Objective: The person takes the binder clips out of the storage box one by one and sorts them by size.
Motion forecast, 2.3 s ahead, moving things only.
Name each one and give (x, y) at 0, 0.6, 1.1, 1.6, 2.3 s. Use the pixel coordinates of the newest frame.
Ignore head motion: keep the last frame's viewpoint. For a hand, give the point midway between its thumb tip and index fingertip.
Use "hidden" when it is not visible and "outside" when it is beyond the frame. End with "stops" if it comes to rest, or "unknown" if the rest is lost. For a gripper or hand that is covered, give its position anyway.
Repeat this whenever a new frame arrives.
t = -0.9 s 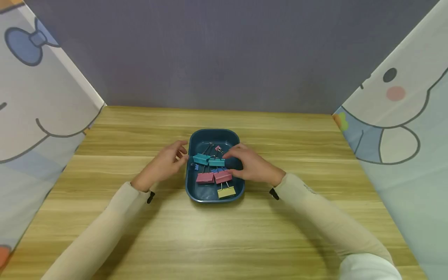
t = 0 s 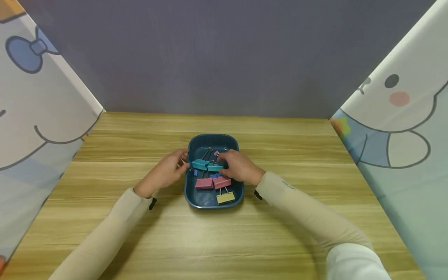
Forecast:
smaller teal binder clip: (216, 168) (215, 168) (215, 166) (214, 162) (223, 156)
right hand: (217, 169) (217, 170) (217, 168) (218, 165) (227, 158)

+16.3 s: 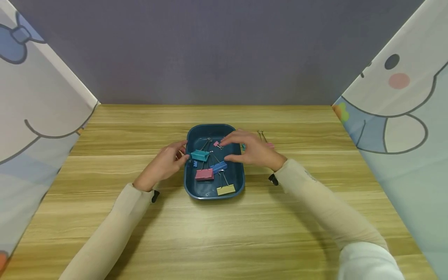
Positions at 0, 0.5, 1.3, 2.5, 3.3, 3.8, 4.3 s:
larger teal binder clip: (200, 156) (200, 156) (200, 156) (197, 155) (198, 155) (206, 144) (213, 137)
right hand: (222, 154) (214, 154) (202, 158) (198, 157) (200, 155) (209, 147) (219, 140)

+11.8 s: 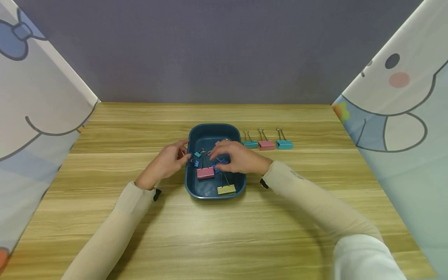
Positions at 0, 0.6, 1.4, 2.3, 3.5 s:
pink binder clip: (205, 173) (205, 173) (205, 173) (207, 172) (222, 149)
right hand: (212, 166) (206, 176) (204, 178) (206, 177) (224, 156)

